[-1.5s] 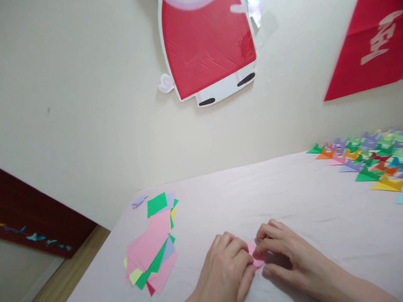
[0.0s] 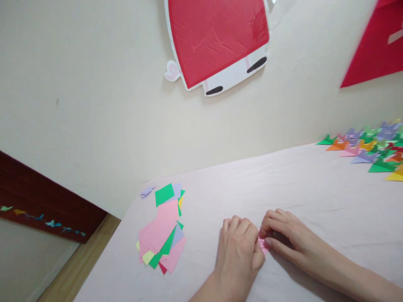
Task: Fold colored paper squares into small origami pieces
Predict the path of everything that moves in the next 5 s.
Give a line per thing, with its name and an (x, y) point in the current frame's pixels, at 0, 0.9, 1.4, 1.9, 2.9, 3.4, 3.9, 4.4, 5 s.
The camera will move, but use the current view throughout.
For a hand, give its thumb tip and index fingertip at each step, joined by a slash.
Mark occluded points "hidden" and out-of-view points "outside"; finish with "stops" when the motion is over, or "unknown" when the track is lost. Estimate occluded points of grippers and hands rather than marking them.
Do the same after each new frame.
pink folded origami paper: (262, 246) (260, 244) (260, 245) (257, 245) (257, 244) (259, 235) (262, 236) (258, 234) (257, 234)
left hand: (251, 242)/(258, 247) (253, 242)/(258, 241) (254, 245)/(259, 241) (251, 248)/(257, 239) (248, 247)/(253, 237) (244, 244)/(261, 244) (253, 250)/(262, 246) (250, 251)/(262, 248) (256, 254)/(264, 244)
right hand: (265, 237)/(266, 245) (259, 238)/(263, 243) (271, 238)/(262, 242) (267, 241)/(262, 242) (263, 242)/(263, 238) (264, 236)/(264, 245) (271, 240)/(270, 246) (265, 229)/(268, 237) (266, 230)/(268, 236)

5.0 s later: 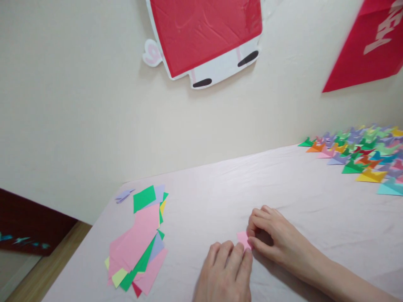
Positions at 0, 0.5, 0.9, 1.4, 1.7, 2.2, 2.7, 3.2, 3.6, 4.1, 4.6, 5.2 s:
pink folded origami paper: (244, 241) (243, 240) (245, 240) (250, 242) (250, 247) (246, 245) (249, 248) (249, 243) stops
left hand: (242, 265)/(250, 252) (244, 265)/(250, 252) (249, 267)/(249, 250) (239, 251)/(241, 253) (247, 256)/(251, 253) (248, 249)/(242, 237) (250, 260)/(247, 254) (244, 245)/(249, 254) (241, 242)/(245, 251) (241, 244)/(245, 252) (236, 243)/(241, 249) (234, 246)/(243, 246)
right hand: (253, 236)/(254, 242) (252, 235)/(253, 241) (256, 238)/(251, 238) (266, 237)/(250, 234) (269, 244)/(262, 242) (256, 238)/(252, 247) (255, 235)/(254, 248) (254, 244)/(257, 255) (252, 241)/(256, 251) (249, 238)/(254, 248) (251, 238)/(254, 246) (259, 238)/(253, 242)

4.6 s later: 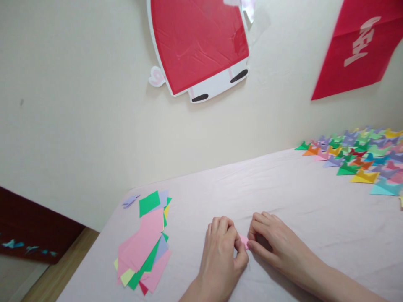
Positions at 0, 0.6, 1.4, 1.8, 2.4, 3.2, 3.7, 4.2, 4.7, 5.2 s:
pink folded origami paper: (244, 243) (247, 243) (242, 244) (243, 242) (239, 232) (237, 237) (235, 233) (235, 236) (242, 238) (244, 237)
left hand: (235, 243)/(240, 249) (234, 246)/(242, 246) (240, 251)/(243, 240) (230, 251)/(243, 239) (239, 238)/(240, 233) (237, 232)/(239, 242) (232, 227)/(232, 236) (231, 224)/(230, 237) (241, 228)/(236, 236) (241, 232)/(240, 237)
right hand: (249, 239)/(252, 246) (257, 239)/(251, 243) (251, 243)/(246, 243) (261, 240)/(248, 242) (242, 233)/(245, 240) (239, 237)/(248, 253) (239, 235)/(249, 250) (239, 240)/(249, 255) (243, 229)/(240, 229) (243, 229)/(250, 240)

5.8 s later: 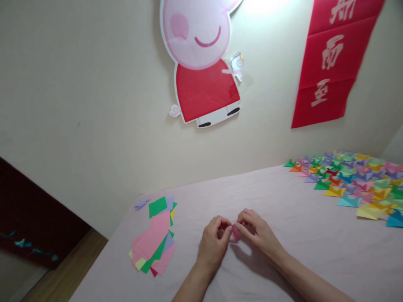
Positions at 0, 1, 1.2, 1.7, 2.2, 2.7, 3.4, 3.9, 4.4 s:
left hand: (231, 226)/(233, 230) (227, 235)/(237, 233) (227, 241)/(237, 233) (235, 234)/(239, 235) (237, 232)/(238, 234) (236, 229)/(236, 229) (236, 224)/(236, 227) (239, 224)/(237, 227) (229, 213)/(233, 219)
right hand: (236, 223)/(241, 231) (244, 234)/(238, 237) (242, 233)/(243, 241) (247, 231)/(242, 236) (243, 226)/(242, 232) (244, 228)/(241, 231) (240, 228)/(242, 231) (240, 226)/(241, 229) (239, 221)/(240, 225)

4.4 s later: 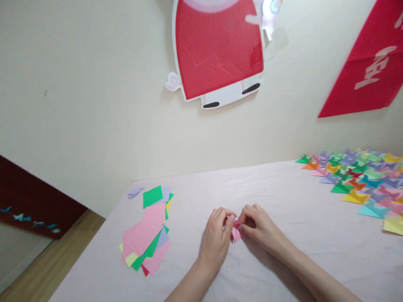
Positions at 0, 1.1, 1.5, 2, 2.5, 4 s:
pink folded origami paper: (236, 232) (242, 227) (240, 227) (239, 222) (236, 221) (237, 233)
left hand: (232, 216)/(236, 222) (245, 227)/(244, 226) (242, 220)/(241, 226) (237, 218)/(239, 226) (234, 217)/(238, 225) (229, 242)/(236, 225)

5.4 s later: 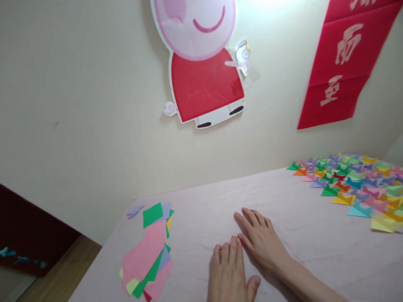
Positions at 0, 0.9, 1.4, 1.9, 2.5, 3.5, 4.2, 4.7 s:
pink folded origami paper: (234, 240) (234, 246) (238, 240) (241, 258) (242, 253) (247, 258) (243, 257) (243, 253)
left hand: (259, 279)/(242, 241) (244, 280)/(225, 244) (231, 245)/(238, 236) unknown
right hand: (244, 231)/(236, 215) (247, 229)/(234, 217) (245, 223)/(237, 215) (236, 248)/(223, 229) (247, 257)/(245, 262) (250, 246)/(252, 255) (247, 246)/(248, 250) (248, 248)/(245, 247)

